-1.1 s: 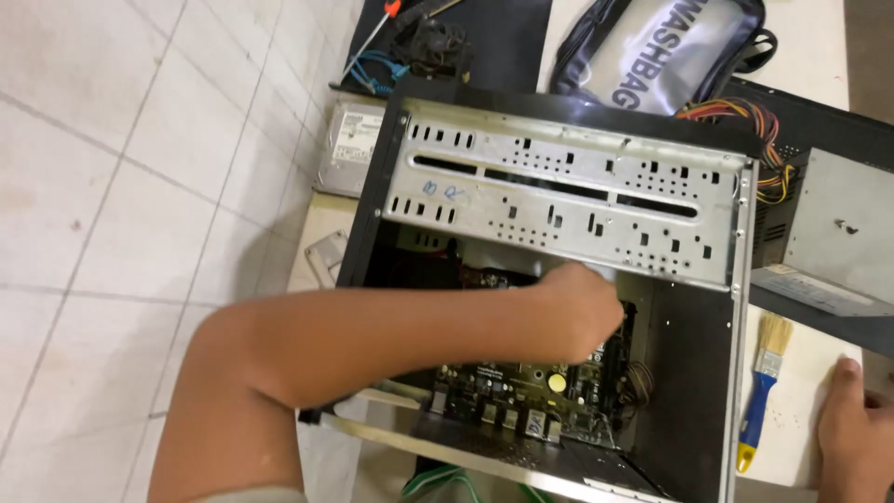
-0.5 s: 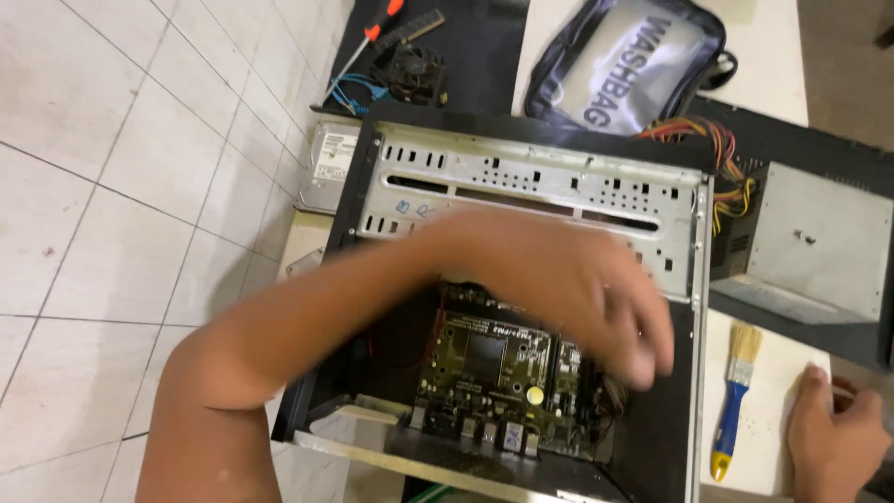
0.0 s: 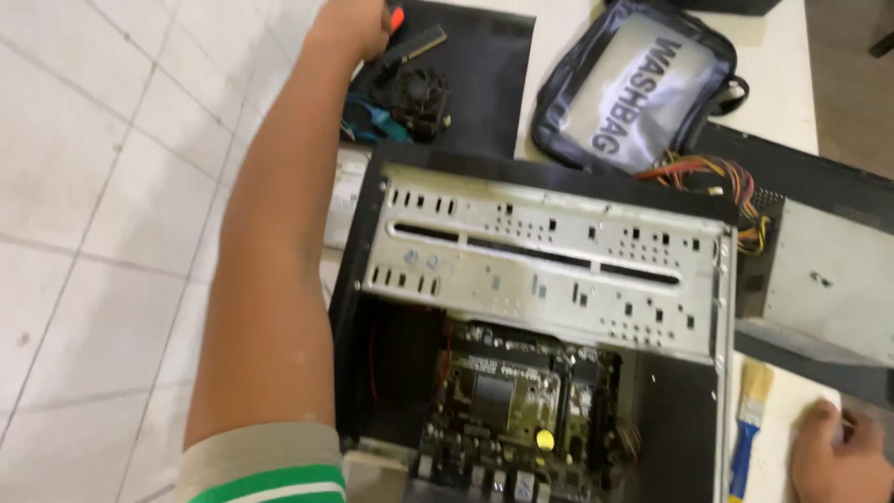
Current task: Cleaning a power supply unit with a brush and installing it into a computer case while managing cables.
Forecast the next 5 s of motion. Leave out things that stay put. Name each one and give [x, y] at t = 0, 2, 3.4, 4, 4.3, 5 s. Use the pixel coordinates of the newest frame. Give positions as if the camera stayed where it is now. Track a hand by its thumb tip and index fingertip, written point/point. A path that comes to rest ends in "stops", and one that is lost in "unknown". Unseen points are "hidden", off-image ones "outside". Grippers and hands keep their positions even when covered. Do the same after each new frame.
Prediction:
RAM stick: [415, 46] [704, 332] [719, 360] [694, 356] [667, 400] [568, 447]
blue and yellow paintbrush: [747, 426] hidden outside [746, 463] [723, 450] hidden

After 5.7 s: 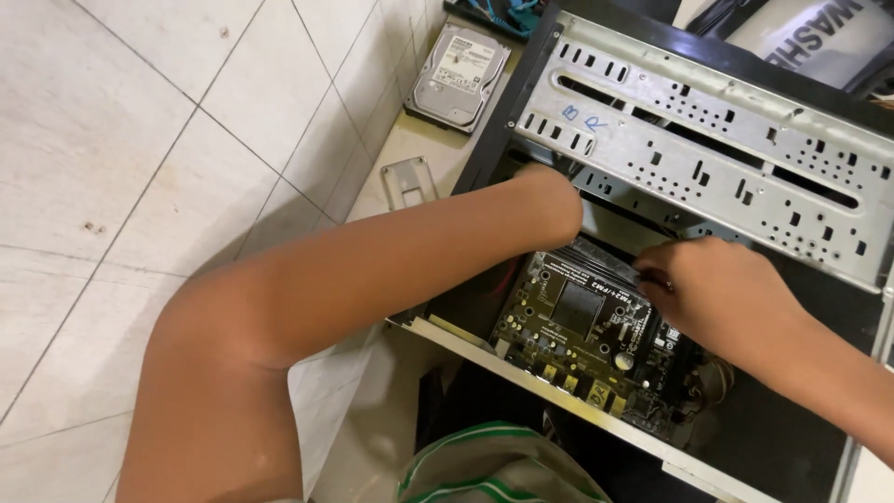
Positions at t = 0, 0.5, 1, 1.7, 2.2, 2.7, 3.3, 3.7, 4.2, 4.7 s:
left hand: [541, 229]/[536, 239] [542, 225]/[542, 228] [549, 227]/[549, 233] [564, 228]/[564, 236] [564, 230]/[567, 236] [562, 230]/[566, 234] [563, 230]/[567, 235] [590, 236]/[598, 230] [562, 233]/[586, 221] [560, 234]/[577, 225]
right hand: [644, 284]/[634, 273] [613, 274]/[599, 259] [625, 274]/[606, 261] [620, 279]/[608, 267] [624, 278]/[615, 272] [625, 277]/[614, 275] [627, 280]/[638, 292] [619, 285]/[628, 285] [667, 293]/[654, 296] [666, 301]/[656, 303]

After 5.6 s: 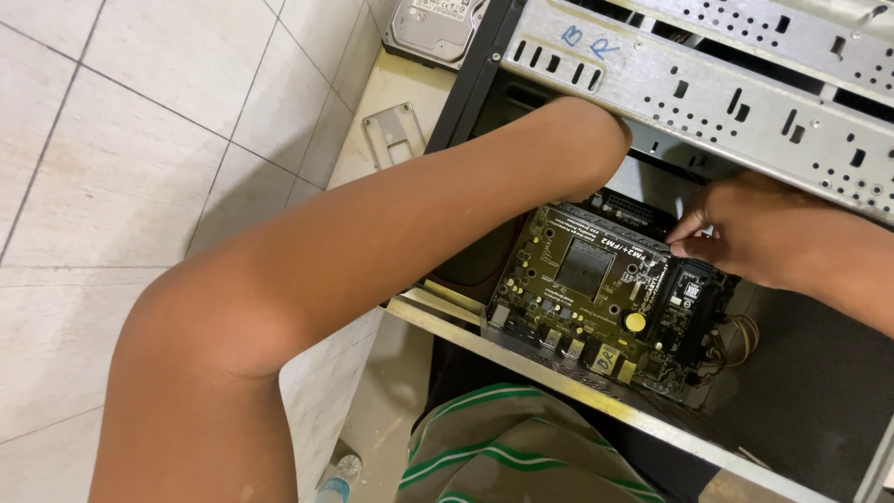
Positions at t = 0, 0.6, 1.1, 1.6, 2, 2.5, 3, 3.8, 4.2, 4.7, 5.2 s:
RAM stick: [610, 228] [612, 227] [610, 228] [613, 228] [613, 229] [616, 226] [608, 226] [606, 231] [610, 230] [614, 229] [635, 234]
left hand: [559, 182]/[582, 168] [548, 197]/[593, 152] [551, 187]/[577, 170] [545, 199]/[575, 156] [542, 189]/[577, 152] [556, 161]/[560, 160] [562, 154]/[567, 155] [559, 185]/[598, 166] [567, 214]/[603, 179] [582, 209]/[593, 202] [605, 181]/[601, 206]
right hand: [678, 256]/[668, 256] [686, 253]/[667, 253] [684, 257]/[667, 255] [681, 257]/[670, 258] [708, 251]/[686, 241] [700, 253]/[703, 266] [700, 256]/[712, 266] [668, 254]/[662, 266] [662, 254]/[667, 253] [662, 252]/[686, 256] unknown

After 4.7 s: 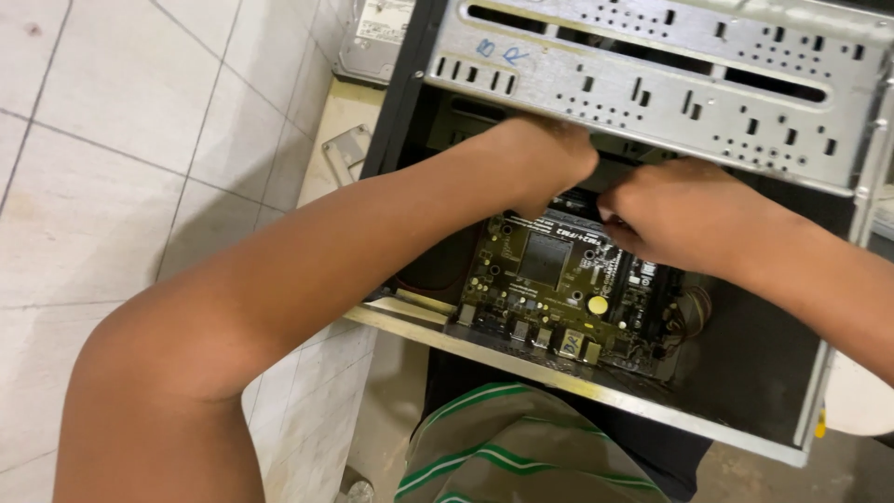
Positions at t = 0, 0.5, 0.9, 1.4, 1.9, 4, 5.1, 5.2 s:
RAM stick: [567, 221] [606, 216] stops
red SATA cable: [457, 271] [457, 271] [457, 271] [457, 271] [457, 271] hidden [426, 294] [428, 293]
left hand: [531, 205]/[541, 197] [548, 176]/[547, 200] [560, 215]/[544, 205] [539, 194]/[531, 200] [553, 224]/[528, 203] [574, 222]/[532, 205] [457, 188]/[450, 177] [452, 189]/[438, 181]

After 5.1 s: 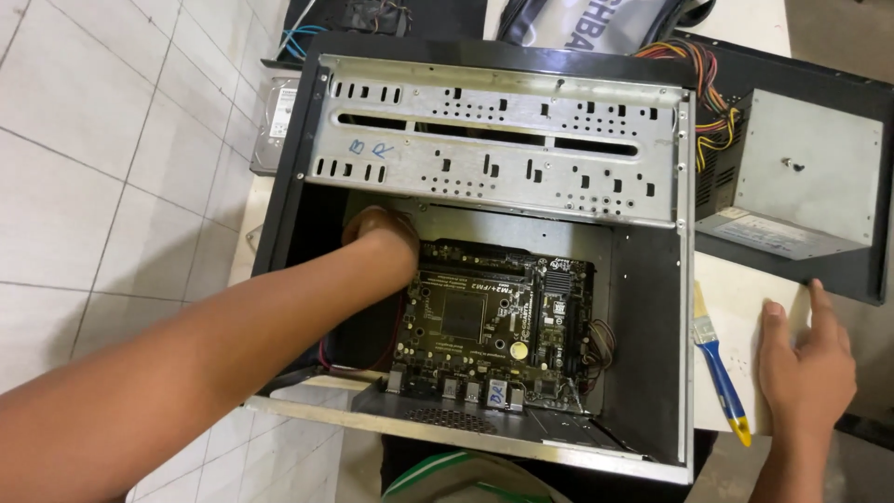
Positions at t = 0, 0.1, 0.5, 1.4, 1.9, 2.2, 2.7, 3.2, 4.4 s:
red SATA cable: [366, 366] [366, 366] [398, 327] hidden outside [718, 329] [762, 272] stops
small dark screws: [792, 165] [792, 165] [792, 165] [792, 165] [792, 165] [792, 165] [792, 165] [814, 185] hidden
left hand: [383, 260]/[379, 250] [377, 262]/[365, 256] [351, 278]/[347, 289] outside/[778, 290] [610, 329]/[597, 320] [606, 293]/[582, 275] [611, 269]/[576, 257] [605, 259]/[584, 247] [595, 246]/[572, 238]
right hand: [775, 308]/[818, 282] [776, 309]/[819, 282] [781, 310]/[823, 285] outside outside [756, 310]/[757, 309] [827, 194]/[835, 179] [797, 192]/[793, 186] [872, 218]/[867, 218]

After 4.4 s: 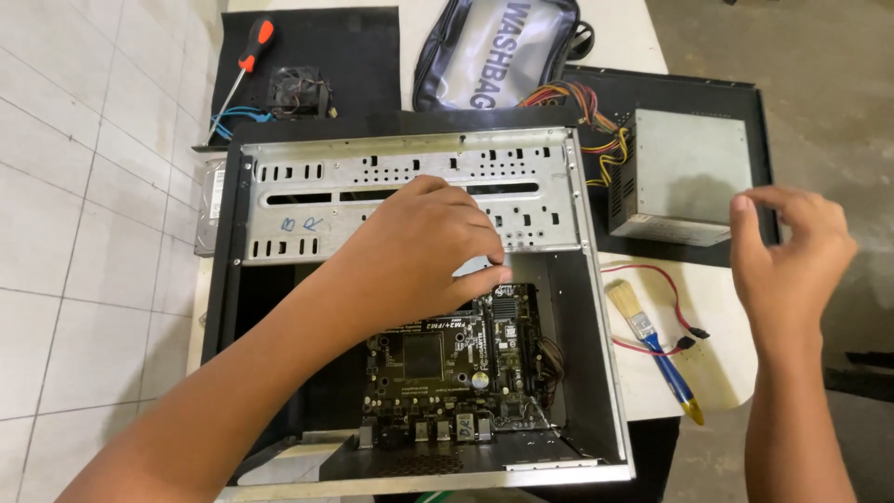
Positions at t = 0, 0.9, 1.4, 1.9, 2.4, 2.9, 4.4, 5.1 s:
grey power supply unit with cables: [680, 177] [680, 177] [680, 177] [680, 177] [681, 171] [707, 163] [776, 156] [860, 115]
left hand: [507, 276]/[489, 271] [508, 279]/[493, 274] [505, 277]/[491, 273] [507, 277]/[492, 271] [500, 255]/[521, 209] [493, 243]/[507, 204] [448, 272]/[451, 145] [442, 273]/[421, 158]
right hand: [739, 205]/[736, 205] [659, 221]/[674, 196] [765, 220]/[736, 209] [749, 212]/[742, 221] [611, 221]/[702, 155] [656, 206]/[726, 152] [696, 188]/[780, 152] [793, 134]/outside

